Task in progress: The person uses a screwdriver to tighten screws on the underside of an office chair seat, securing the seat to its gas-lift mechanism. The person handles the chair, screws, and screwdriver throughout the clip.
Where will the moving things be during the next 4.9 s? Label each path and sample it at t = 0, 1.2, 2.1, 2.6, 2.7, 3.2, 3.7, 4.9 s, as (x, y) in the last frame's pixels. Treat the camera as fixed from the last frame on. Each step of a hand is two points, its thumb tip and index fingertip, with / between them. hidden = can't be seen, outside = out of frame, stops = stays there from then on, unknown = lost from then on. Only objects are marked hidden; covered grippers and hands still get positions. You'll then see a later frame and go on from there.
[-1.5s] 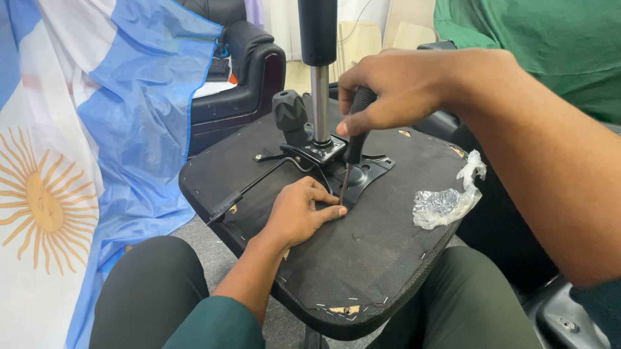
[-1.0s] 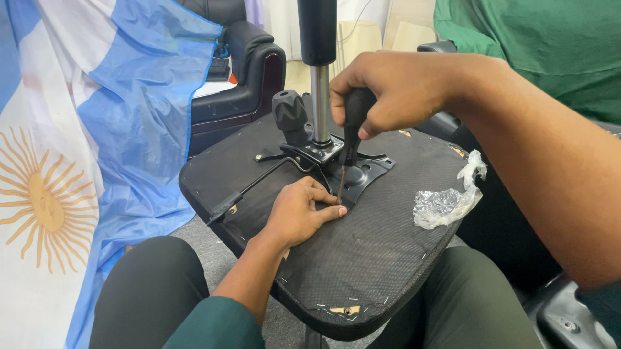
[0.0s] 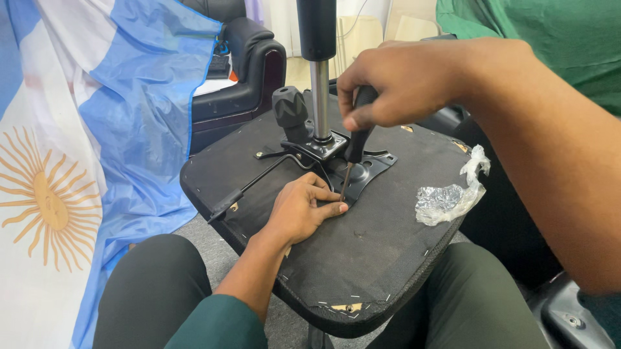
black-handled screwdriver: (357, 142) (355, 139) (351, 139) (345, 140) stops
right hand: (352, 127)/(358, 118) (354, 123)/(361, 111) (329, 114)/(365, 104) (325, 129)/(347, 108) (328, 135)/(334, 117) (316, 109)/(351, 105) (325, 133)/(329, 112) (333, 119)/(357, 96)

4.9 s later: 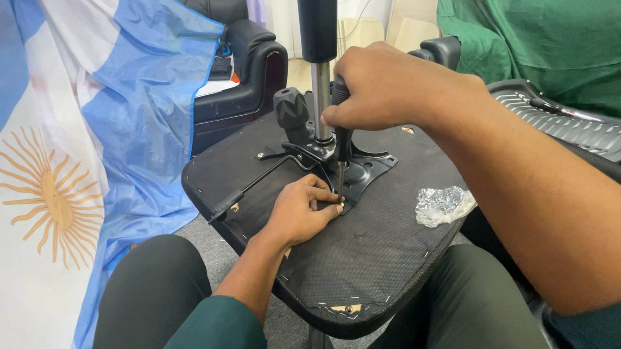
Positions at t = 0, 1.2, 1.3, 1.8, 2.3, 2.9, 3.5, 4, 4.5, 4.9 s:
right hand: (333, 119)/(357, 95) (340, 122)/(345, 114) (356, 137)/(335, 127) (350, 129)/(353, 123) (352, 130)/(357, 117) (358, 124)/(359, 118) (353, 132)/(353, 124) (349, 137)/(348, 114) (365, 136)/(342, 126) (346, 130)/(354, 119)

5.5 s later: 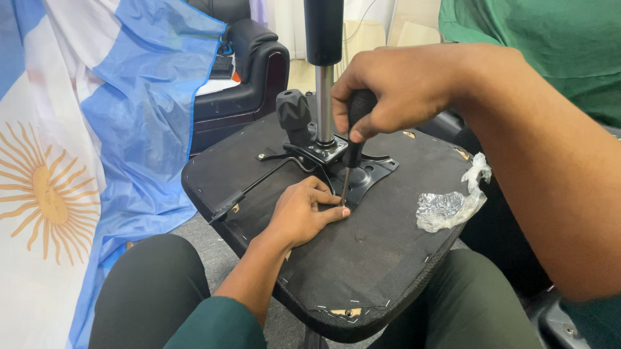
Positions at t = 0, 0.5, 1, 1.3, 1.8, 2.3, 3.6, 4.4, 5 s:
right hand: (350, 147)/(347, 134) (348, 137)/(349, 117) (359, 140)/(348, 122) (352, 144)/(349, 118) (357, 142)/(343, 131) (349, 132)/(355, 120) (350, 144)/(350, 122) (361, 140)/(345, 121) (348, 144)/(344, 113)

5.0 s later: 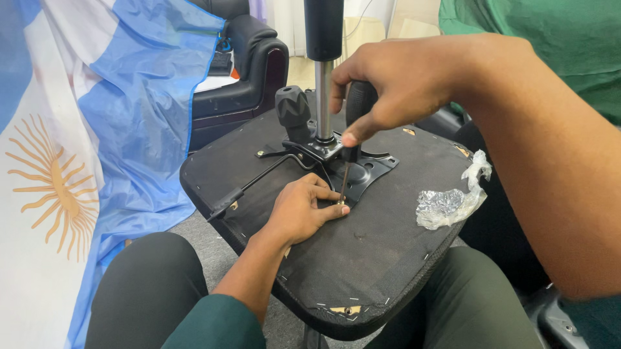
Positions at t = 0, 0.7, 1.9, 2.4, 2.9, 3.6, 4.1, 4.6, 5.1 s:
black-handled screwdriver: (353, 146) (359, 138) (360, 136) (359, 136) (361, 134) (347, 136) (342, 141) (352, 135) (356, 135)
right hand: (347, 141)/(343, 110) (364, 133)/(356, 120) (357, 105)/(358, 69) (363, 98)/(360, 68) (368, 91)/(357, 63) (346, 109)/(338, 64) (336, 118)/(321, 79) (358, 97)/(344, 68) (359, 99)/(349, 66)

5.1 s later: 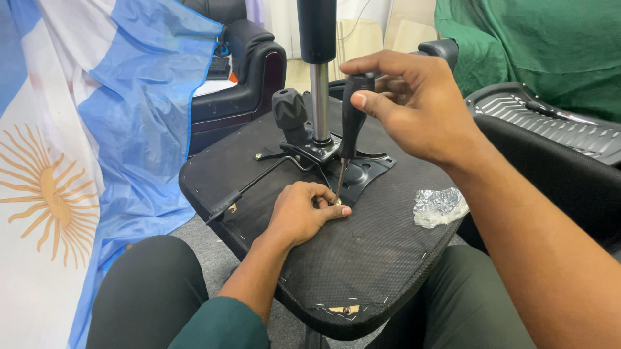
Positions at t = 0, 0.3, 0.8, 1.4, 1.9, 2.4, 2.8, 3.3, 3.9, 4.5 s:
right hand: (352, 99)/(341, 67) (345, 112)/(325, 85) (355, 95)/(342, 65) (345, 100)/(343, 67) (337, 102)/(340, 64) (338, 98)/(342, 58) (339, 98)/(343, 60) (344, 98)/(346, 54) (350, 106)/(337, 63) (338, 112)/(336, 71)

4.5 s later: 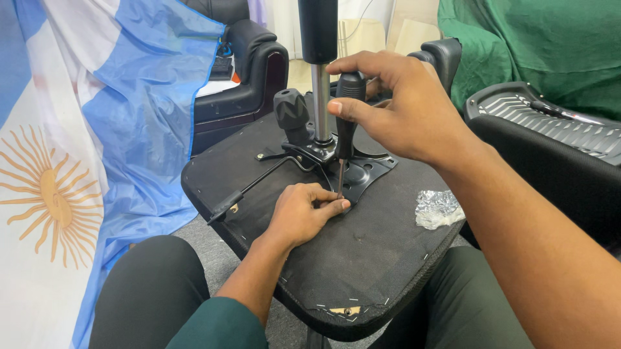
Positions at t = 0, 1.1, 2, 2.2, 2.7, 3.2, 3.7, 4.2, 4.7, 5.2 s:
black-handled screwdriver: (345, 134) (338, 142) (336, 140) (321, 148) (336, 139) (337, 142) (346, 138) (343, 139) (338, 142) (344, 139)
right hand: (339, 111)/(337, 71) (337, 113)/(315, 78) (337, 113)/(319, 69) (319, 135)/(309, 90) (319, 115)/(324, 76) (330, 110)/(309, 78) (343, 103)/(331, 77) (338, 109)/(333, 73) (332, 120)/(324, 78) (341, 105)/(323, 69)

